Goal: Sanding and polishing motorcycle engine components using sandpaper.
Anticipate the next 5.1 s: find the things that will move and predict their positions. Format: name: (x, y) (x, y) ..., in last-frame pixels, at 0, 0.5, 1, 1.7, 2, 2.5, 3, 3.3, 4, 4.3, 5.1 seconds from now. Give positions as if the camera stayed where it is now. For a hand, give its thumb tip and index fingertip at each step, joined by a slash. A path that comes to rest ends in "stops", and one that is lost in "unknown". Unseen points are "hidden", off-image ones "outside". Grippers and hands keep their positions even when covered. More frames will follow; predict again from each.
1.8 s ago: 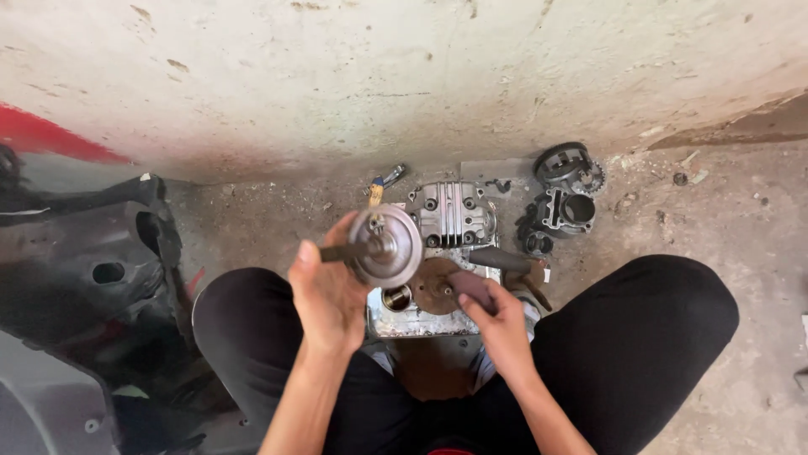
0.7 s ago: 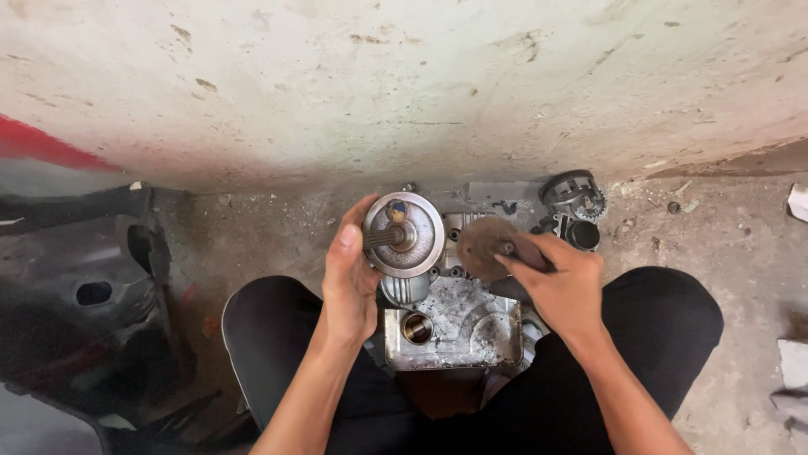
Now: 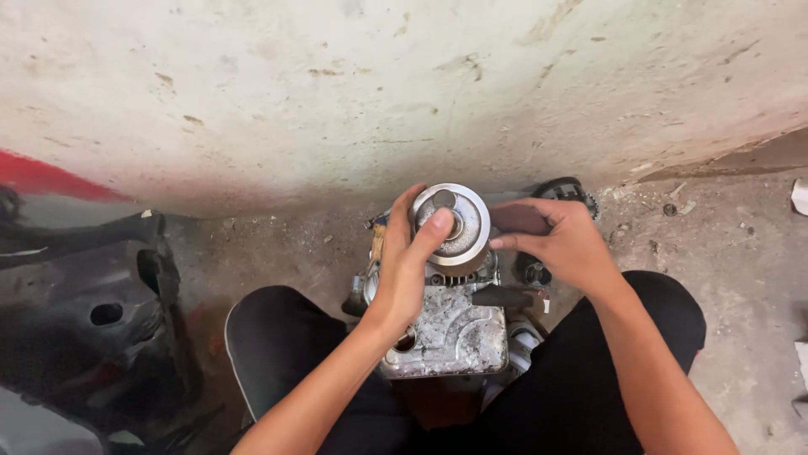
silver crankshaft half with splined shaft: (449, 225) (464, 233) (469, 236) (473, 238) (473, 234) (478, 233) (485, 231) stops
folded dark sandpaper: (519, 220) (528, 224) (525, 203) (521, 194) (546, 190) (528, 219) (534, 208) (536, 205) (527, 220) (517, 216) (533, 229)
left hand: (440, 213)/(425, 186) (457, 239)/(440, 200) (476, 234)/(437, 214) (481, 266)/(451, 198) (499, 277)/(451, 195) (474, 250)/(463, 193) (502, 257)/(467, 190) (502, 263)/(464, 190) (509, 271)/(466, 190) (506, 263)/(465, 191) (510, 269)/(463, 189)
right hand: (497, 244)/(491, 213) (499, 245)/(496, 220) (503, 227)/(501, 211) (499, 212)/(494, 199) (531, 193)/(535, 180) (510, 232)/(498, 203) (511, 219)/(506, 197) (519, 213)/(510, 188) (518, 250)/(499, 209) (507, 250)/(488, 206) (519, 253)/(506, 215)

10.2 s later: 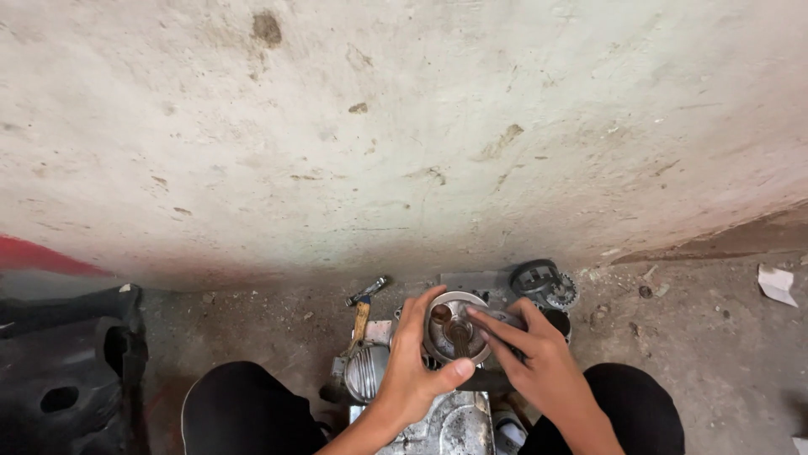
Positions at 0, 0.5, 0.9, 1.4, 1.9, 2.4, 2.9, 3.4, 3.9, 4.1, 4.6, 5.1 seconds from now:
silver crankshaft half with splined shaft: (457, 327) (455, 329) (454, 329) (455, 326) (455, 330) (450, 332) (439, 288) (436, 214) (413, 268) (409, 271) (424, 275) (419, 271)
folded dark sandpaper: (501, 320) (491, 320) (495, 323) (491, 318) (492, 315) (492, 318) (498, 283) (497, 218) (460, 263) (455, 265) (466, 256) (465, 265)
left hand: (474, 365)/(443, 287) (467, 361)/(440, 288) (470, 360)/(440, 288) (471, 362)/(438, 285) (474, 371)/(437, 288) (459, 361)/(436, 288) (404, 363)/(406, 240) (454, 278)/(405, 150) (443, 354)/(371, 233) (442, 325)/(356, 234) (445, 324)/(387, 227) (440, 327)/(370, 229)
right hand: (488, 340)/(472, 308) (483, 345)/(465, 312) (487, 345)/(472, 315) (484, 341)/(466, 309) (482, 335)/(468, 304) (483, 338)/(469, 309) (496, 297)/(479, 277) (474, 238)/(463, 223) (451, 277)/(438, 270) (442, 279)/(430, 274) (456, 277)/(442, 262) (462, 275)/(443, 269)

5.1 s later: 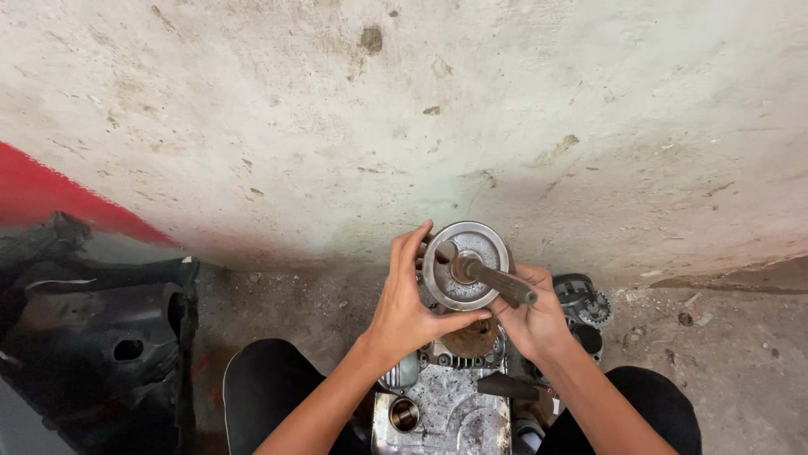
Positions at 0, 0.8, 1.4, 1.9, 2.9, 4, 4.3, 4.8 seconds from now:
silver crankshaft half with splined shaft: (466, 267) (465, 263) (461, 271) (460, 273) (480, 282) (480, 327) (472, 326) (490, 330)
folded dark sandpaper: (510, 267) (513, 258) (505, 262) (503, 263) (523, 277) (511, 304) (503, 306) (525, 315)
left hand: (483, 320)/(427, 222) (482, 320)/(420, 220) (482, 319)/(437, 223) (464, 322)/(440, 230) (470, 307)/(460, 281) (489, 342)/(479, 314) (481, 331)/(475, 308) (498, 357)/(491, 328)
right hand: (505, 275)/(487, 268) (499, 276)/(489, 265) (492, 283)/(480, 269) (491, 282)/(481, 268) (510, 290)/(501, 281) (505, 326)/(497, 323) (497, 322)/(487, 317) (518, 336)/(515, 335)

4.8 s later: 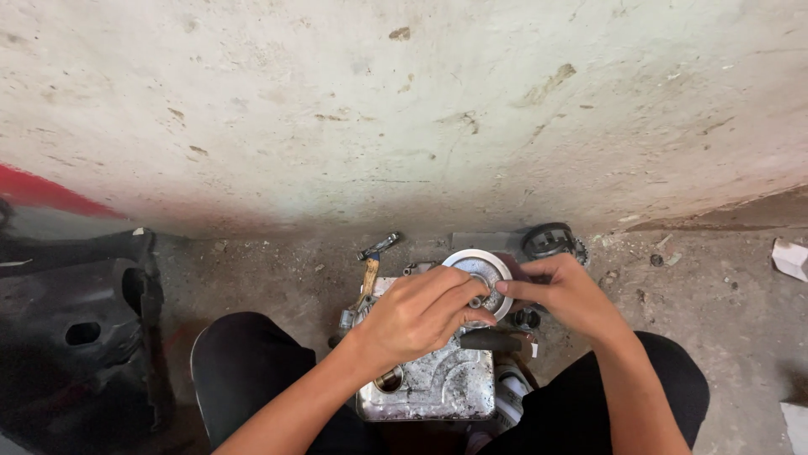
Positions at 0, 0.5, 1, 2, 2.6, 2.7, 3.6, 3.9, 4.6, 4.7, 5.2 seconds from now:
folded dark sandpaper: (511, 268) (522, 271) (530, 273) (515, 310) (515, 304) (525, 295) (525, 283) (526, 282) (499, 309) (514, 295) (509, 300)
left hand: (487, 317)/(478, 288) (468, 317)/(465, 287) (462, 308)/(479, 285) (473, 295)/(489, 284) (471, 297)/(489, 287) stops
right hand: (505, 290)/(501, 288) (505, 285)/(502, 282) (512, 293)/(506, 284) (508, 343)/(498, 310) (507, 336)/(496, 306) (520, 323)/(509, 292) (525, 313)/(514, 284) (526, 314)/(516, 284) (502, 347)/(484, 320) (514, 325)/(504, 299) (508, 333)/(492, 306)

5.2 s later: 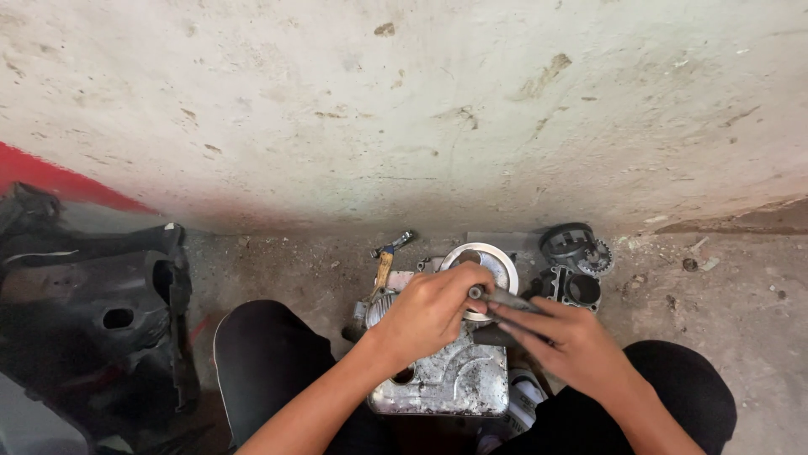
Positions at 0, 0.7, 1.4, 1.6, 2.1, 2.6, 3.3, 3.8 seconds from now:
folded dark sandpaper: (513, 301) (524, 296) (521, 289) (527, 285) (523, 284) (518, 284) (524, 285) (536, 275)
left hand: (466, 294)/(482, 284) (466, 303)/(486, 293) (478, 309)/(488, 291) (485, 317)/(490, 297) (481, 325)/(485, 303) (466, 318)/(489, 297) (467, 313)/(488, 297) (475, 316)/(488, 300)
right hand: (512, 334)/(495, 306) (525, 327)/(509, 295) (524, 328)/(505, 295) (531, 319)/(515, 288) (528, 318)/(512, 286) (519, 317)/(506, 287) (530, 319)/(511, 290) (542, 305)/(522, 275)

